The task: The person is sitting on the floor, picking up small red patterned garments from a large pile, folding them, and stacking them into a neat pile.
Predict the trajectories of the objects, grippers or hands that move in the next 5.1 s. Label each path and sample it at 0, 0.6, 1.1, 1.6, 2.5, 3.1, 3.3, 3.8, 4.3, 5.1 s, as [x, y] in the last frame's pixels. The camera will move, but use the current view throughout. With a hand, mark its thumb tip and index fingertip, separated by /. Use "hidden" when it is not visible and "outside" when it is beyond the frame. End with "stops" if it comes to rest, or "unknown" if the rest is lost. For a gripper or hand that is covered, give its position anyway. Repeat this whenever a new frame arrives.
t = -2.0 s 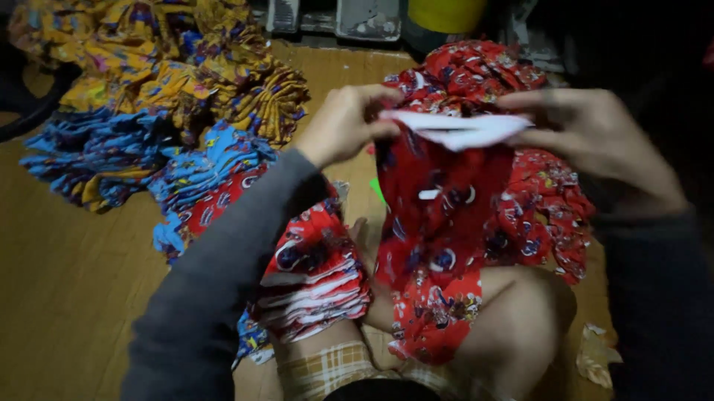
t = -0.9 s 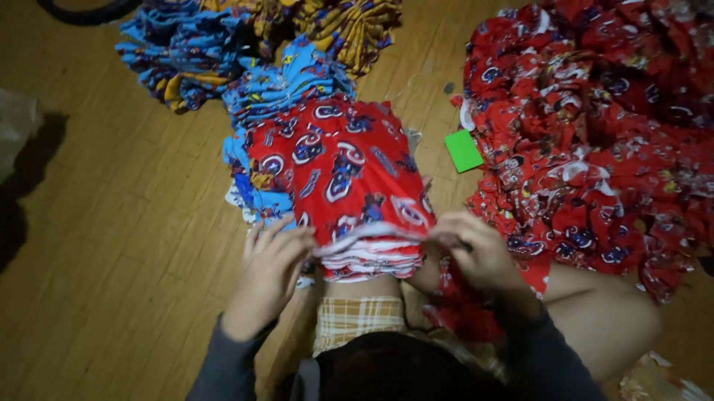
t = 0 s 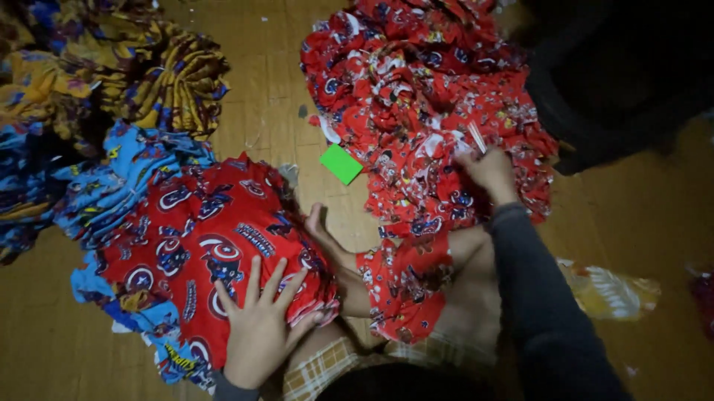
red Captain America shorts: [448, 162] [404, 232] [386, 246] [377, 256] [412, 158] [405, 190] [357, 98] [206, 239] [231, 239] [231, 239]
small metal scissors: [476, 138] [456, 203] [415, 236] [450, 206] [512, 149] [505, 109] [465, 150] [410, 206] [376, 240] [442, 169]
left hand: [325, 318]/[302, 270] [368, 247]/[363, 206] [361, 298]/[359, 280] [355, 308]/[337, 294] [297, 184]/[293, 159] [320, 157]/[313, 149] [194, 61]/[207, 54] [162, 366]/[155, 377] [200, 328]/[204, 314] [299, 322]/[275, 274]
right hand: [466, 156]/[478, 151] [421, 219]/[423, 206] [391, 269]/[370, 223] [408, 296]/[427, 287] [527, 175]/[504, 143] [507, 143]/[493, 115] [439, 52]/[423, 23] [296, 292]/[275, 297] [372, 259]/[367, 235] [493, 138]/[496, 140]

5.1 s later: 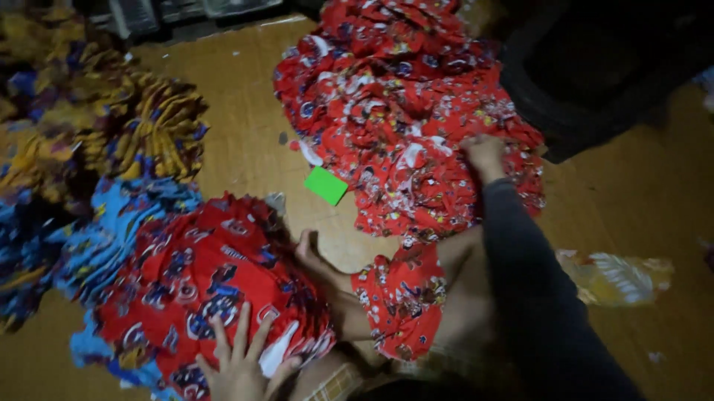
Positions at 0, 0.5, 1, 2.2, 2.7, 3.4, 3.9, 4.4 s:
red Captain America shorts: hidden hidden hidden [405, 111] [422, 221] [420, 242] [384, 255] [323, 252]
small metal scissors: [422, 183] [448, 144] [441, 135] hidden hidden hidden hidden [410, 275]
right hand: [467, 142]/[471, 144] [447, 151]/[449, 152] [437, 146]/[441, 148] [423, 129]/[430, 139] [458, 150]/[432, 155] [430, 179]/[407, 204] [409, 194]/[408, 186] [397, 289]/[405, 279]

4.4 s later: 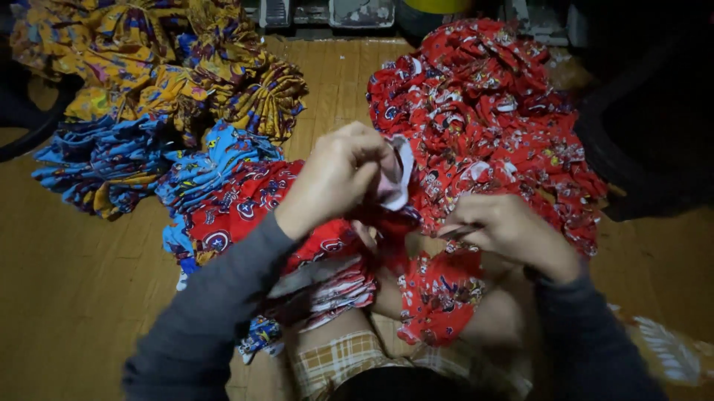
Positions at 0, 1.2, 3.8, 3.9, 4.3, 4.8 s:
red Captain America shorts: [385, 206] [416, 173] [268, 220] stops
red Captain America shorts: hidden hidden [407, 84] [444, 80] [520, 295] [492, 225]
small metal scissors: [460, 231] hidden hidden hidden hidden [642, 224]
left hand: [375, 167]/[390, 170] [353, 148]/[352, 142] unknown
right hand: [446, 238]/[454, 233] [492, 145]/[490, 131] [429, 80]/[435, 74] [472, 87]/[476, 75] [591, 281]/[587, 283] [582, 222]/[572, 198]

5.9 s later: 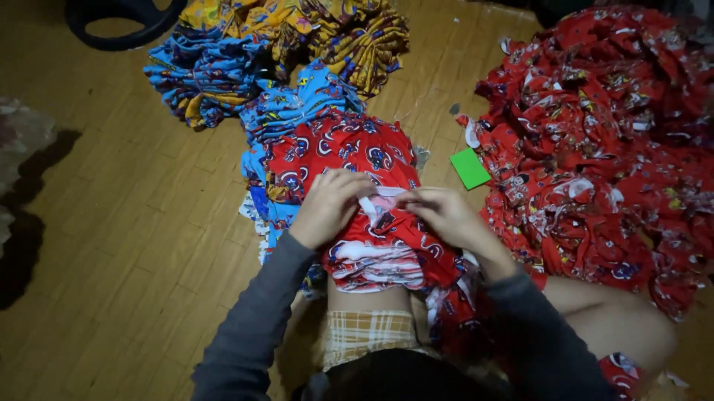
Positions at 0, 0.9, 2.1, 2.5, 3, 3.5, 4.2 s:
red Captain America shorts: [402, 234] [552, 243] [609, 203] [540, 78] [372, 202] [363, 177] [363, 177]
red Captain America shorts: [474, 329] [474, 329] [474, 329] [474, 329] [474, 329] [474, 329] [556, 265]
small metal scissors: [418, 202] hidden outside [702, 18] [552, 181] [495, 242] [594, 200]
left hand: [356, 203]/[373, 184] [519, 241]/[509, 217] [552, 128]/[560, 117] [449, 18]/outside [326, 267]/[338, 256] [408, 269]/[406, 225] [503, 240]/[517, 186]
right hand: [410, 212]/[400, 202] [617, 250]/[604, 241] outside [657, 28]/[666, 7] [439, 263]/[432, 258] [484, 254]/[493, 251] [545, 218]/[539, 196]

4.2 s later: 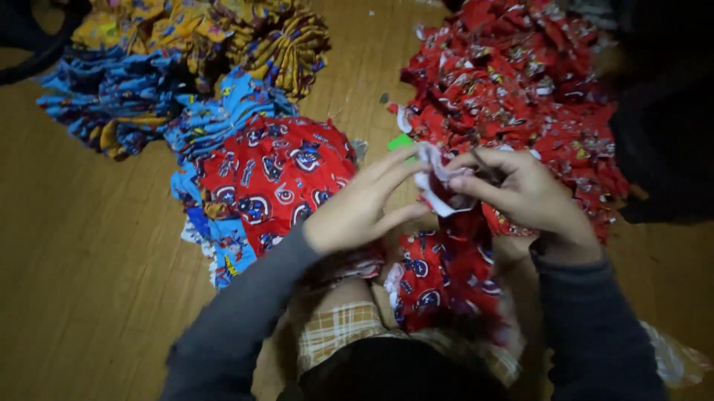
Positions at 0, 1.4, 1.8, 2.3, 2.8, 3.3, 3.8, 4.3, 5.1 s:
red Captain America shorts: [460, 228] [462, 174] [427, 127] [253, 177] [266, 194] stops
red Captain America shorts: [424, 287] [424, 287] [424, 287] [424, 287] [424, 287] [421, 293] [454, 212] [465, 221] [466, 205]
small metal scissors: [486, 167] [554, 124] [501, 162] [455, 195] [422, 219] [460, 204] [527, 178] [539, 191] [553, 192]
left hand: [419, 217]/[421, 166] [393, 123]/[403, 121] [377, 62]/[383, 45] [252, 237]/[255, 239] [297, 247]/[291, 221] [359, 285]/[351, 231] [457, 223]/[453, 181] [436, 213]/[436, 194] [393, 176]/[412, 163]
right hand: [451, 191]/[443, 171] [545, 142]/[545, 128] [524, 80]/[520, 57] [374, 222]/[358, 217] [405, 239]/[404, 225] [405, 268]/[406, 262] [489, 196]/[488, 177] [543, 194]/[526, 188] [552, 198]/[545, 186]

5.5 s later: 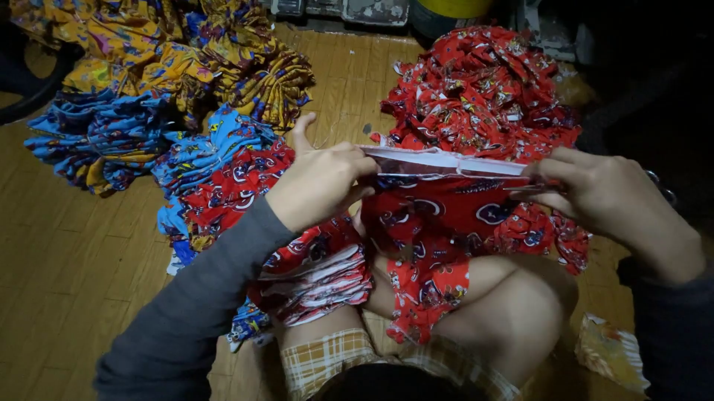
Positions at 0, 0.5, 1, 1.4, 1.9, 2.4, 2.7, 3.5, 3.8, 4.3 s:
red Captain America shorts: [446, 212] [435, 212] [435, 230] [434, 236] [433, 241] [439, 236] [434, 243] [430, 214] [442, 199] [452, 193]
small metal scissors: [535, 189] [519, 197] [527, 204] [545, 205] [537, 206] [563, 208] [565, 202] [571, 188] [558, 180] [542, 150]
left hand: [364, 191]/[372, 177] [387, 193]/[393, 175] [414, 208]/[412, 198] [411, 208]/[418, 209] [414, 212]/[418, 211] [400, 209]/[405, 209] [420, 223]/[412, 212] [315, 215]/[324, 201] [336, 187]/[355, 173] [389, 150]/[392, 137]
right hand: [537, 206]/[538, 179] [509, 203]/[510, 183] [498, 208]/[504, 204] [508, 207]/[509, 215] [499, 221]/[514, 221] [522, 218]/[530, 223] [511, 214]/[506, 188] [548, 204]/[553, 193] [542, 189]/[556, 176] [529, 166]/[533, 153]

